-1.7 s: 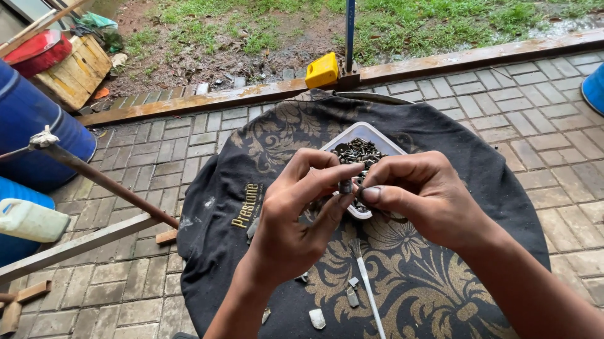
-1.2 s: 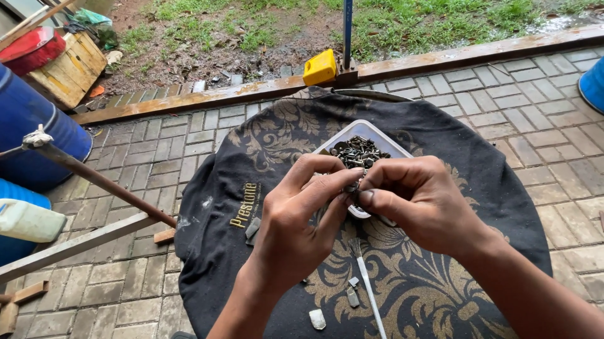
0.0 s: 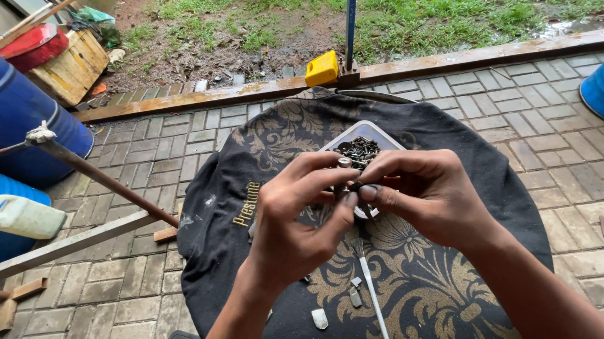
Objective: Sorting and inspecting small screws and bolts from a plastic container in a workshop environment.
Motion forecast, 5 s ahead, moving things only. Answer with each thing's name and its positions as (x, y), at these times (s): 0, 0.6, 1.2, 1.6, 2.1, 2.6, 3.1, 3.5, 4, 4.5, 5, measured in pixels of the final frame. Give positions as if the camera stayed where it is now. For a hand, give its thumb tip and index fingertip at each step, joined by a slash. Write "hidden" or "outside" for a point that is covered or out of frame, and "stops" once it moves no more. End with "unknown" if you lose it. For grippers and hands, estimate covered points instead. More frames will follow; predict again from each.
small metal socket-head bolt: (344, 167) (344, 167) (344, 171) (367, 180) (374, 178) (368, 180) (374, 186) (373, 185) (371, 184) (375, 187) (376, 187)
small grey strip of sandpaper: (355, 189) (366, 186) (368, 211) (361, 196) (375, 205) (358, 195) (362, 195) (364, 197) (365, 194) (366, 198) (370, 199)
left hand: (353, 197)/(359, 175) (351, 186)/(354, 174) (342, 178)/(352, 154) (363, 196)/(369, 165) (367, 195)/(374, 166) (363, 197)/(366, 167) (360, 207)/(367, 163) (363, 205)/(368, 165) (364, 201)/(370, 168) (361, 207)/(377, 174) (365, 207)/(374, 172)
right hand: (364, 199)/(360, 186) (370, 199)/(378, 197) (381, 212)/(376, 216) (374, 194)/(378, 195) (394, 216)/(382, 206) (375, 201)/(379, 200) (387, 195)/(393, 203) (386, 194)/(389, 203) (385, 190)/(393, 201) (384, 193)/(392, 203) (389, 196)/(392, 205)

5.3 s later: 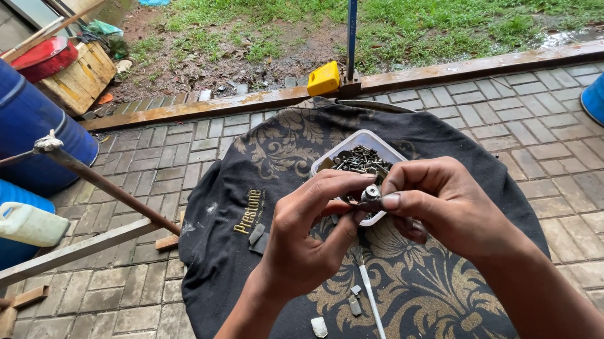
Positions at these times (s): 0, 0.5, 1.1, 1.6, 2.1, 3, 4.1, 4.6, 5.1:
small metal socket-head bolt: (371, 193) (370, 193) (372, 192) (367, 193) (356, 189) (365, 195) (369, 194) (367, 198) (364, 199)
small grey strip of sandpaper: (368, 204) (369, 204) (376, 202) (372, 200) (378, 187) (378, 192) stops
left hand: (364, 211)/(370, 180) (360, 209)/(370, 183) (361, 210)/(372, 182) (356, 204)/(368, 183) (353, 201)/(355, 176) (358, 204)/(365, 183) (361, 197)/(367, 187) (363, 198)/(362, 188) (364, 202)/(360, 192)
right hand: (385, 201)/(390, 210) (379, 201)/(388, 210) (386, 193)/(394, 204) (377, 197)/(381, 207) (403, 177)/(407, 188) (386, 210)/(388, 187) (377, 197)/(389, 193) stops

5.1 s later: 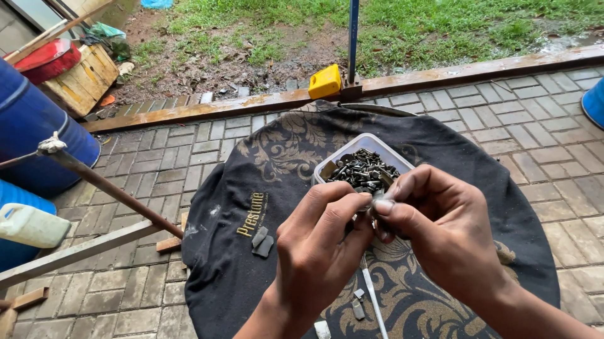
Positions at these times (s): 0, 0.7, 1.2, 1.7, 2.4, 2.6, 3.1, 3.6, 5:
small metal socket-head bolt: (370, 205) (379, 211) (371, 209) (339, 199) (361, 212) (347, 207) (350, 181) (346, 190) (359, 190)
small grey strip of sandpaper: (380, 199) (400, 186) (383, 214) (379, 205) (375, 208) (381, 191) (371, 173) (358, 193) (368, 199)
left hand: (370, 209)/(366, 199) (376, 219)/(381, 202) (375, 217)/(373, 196) (341, 205)/(354, 191) (362, 213)/(359, 208) (347, 215)/(363, 195) (349, 189)/(357, 160) (349, 198)/(353, 177) (363, 204)/(359, 174)
right hand: (380, 207)/(394, 203) (404, 192)/(413, 177) (381, 231)/(380, 202) (383, 218)/(381, 204) (375, 214)/(375, 204) (395, 202)/(397, 194) (381, 179)/(378, 168) (363, 194)/(357, 192) (367, 196)/(373, 203)

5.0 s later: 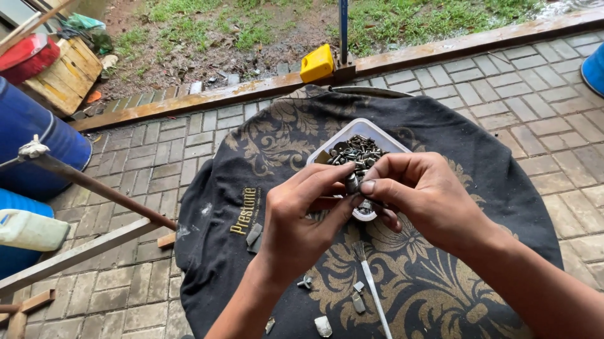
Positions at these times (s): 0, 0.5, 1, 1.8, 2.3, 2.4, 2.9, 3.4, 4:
small grey strip of sandpaper: (363, 191) (368, 195) (371, 194) (377, 204) (379, 203) (378, 204) (376, 209) (374, 207) (391, 198)
left hand: (358, 198)/(352, 167) (354, 199)/(357, 169) (354, 195)/(359, 171) (356, 195)/(363, 173) (355, 195)/(360, 175) (355, 194)/(360, 174) (354, 195)/(354, 174) (357, 200)/(353, 171) (350, 201)/(348, 182)
right hand: (362, 188)/(368, 196) (363, 188)/(370, 196) (366, 186)/(373, 197) (367, 188)/(378, 201) (371, 186)/(378, 198) (369, 189)/(376, 203) (363, 195)/(374, 208) (366, 196)/(369, 200) (363, 203)/(372, 194)

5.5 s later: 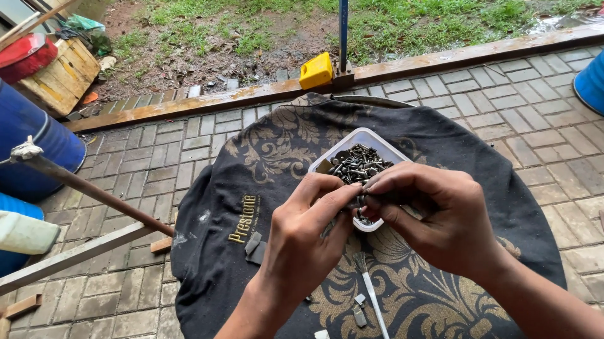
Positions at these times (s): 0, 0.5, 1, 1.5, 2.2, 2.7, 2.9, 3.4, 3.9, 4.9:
small grey strip of sandpaper: (375, 201) (379, 205) (374, 227) (374, 220) (373, 220) (365, 225) (367, 224) (369, 228) (370, 228) (374, 229)
left hand: (349, 204)/(357, 183) (363, 209)/(354, 201) (363, 211)/(349, 207) (361, 207)/(349, 207) (360, 206)/(348, 206) (363, 205)/(345, 207) (364, 203)/(344, 207) (361, 205)/(343, 208) (369, 207)/(346, 207) (368, 208)/(358, 200)
right hand: (370, 205)/(373, 195) (379, 214)/(375, 196) (369, 213)/(367, 205) (368, 207)/(369, 203) (368, 205)/(371, 205) (364, 211)/(365, 210) (366, 208)/(369, 206) (367, 211)/(370, 209) (370, 212)/(373, 208) (373, 212)/(376, 209)

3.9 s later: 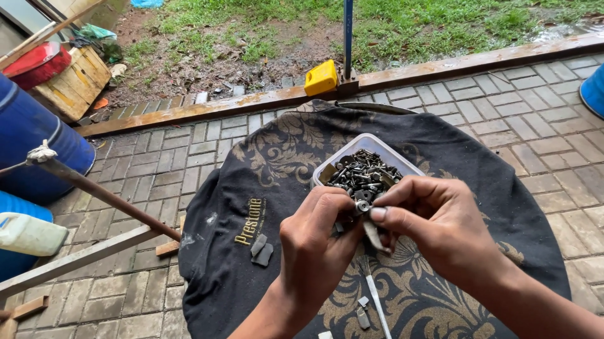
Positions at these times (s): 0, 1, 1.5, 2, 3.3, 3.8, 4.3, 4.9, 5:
small metal socket-head bolt: (362, 206) (365, 210) (370, 208) stops
small grey strip of sandpaper: (373, 232) (377, 233) (379, 234) (380, 231) (389, 225) (387, 223) stops
left hand: (371, 211)/(350, 211) (371, 211)/(361, 204) (372, 212)/(369, 195) (369, 213)/(375, 190) (366, 216)/(380, 195) (366, 215)/(377, 200) (362, 215)/(363, 193) (368, 215)/(361, 197) (367, 215)/(363, 198)
right hand: (373, 216)/(376, 212) (376, 216)/(379, 213) (378, 218)/(383, 214) (382, 214)/(385, 211) (389, 210)/(392, 206) (390, 206)/(390, 204) (386, 207)/(386, 203) stops

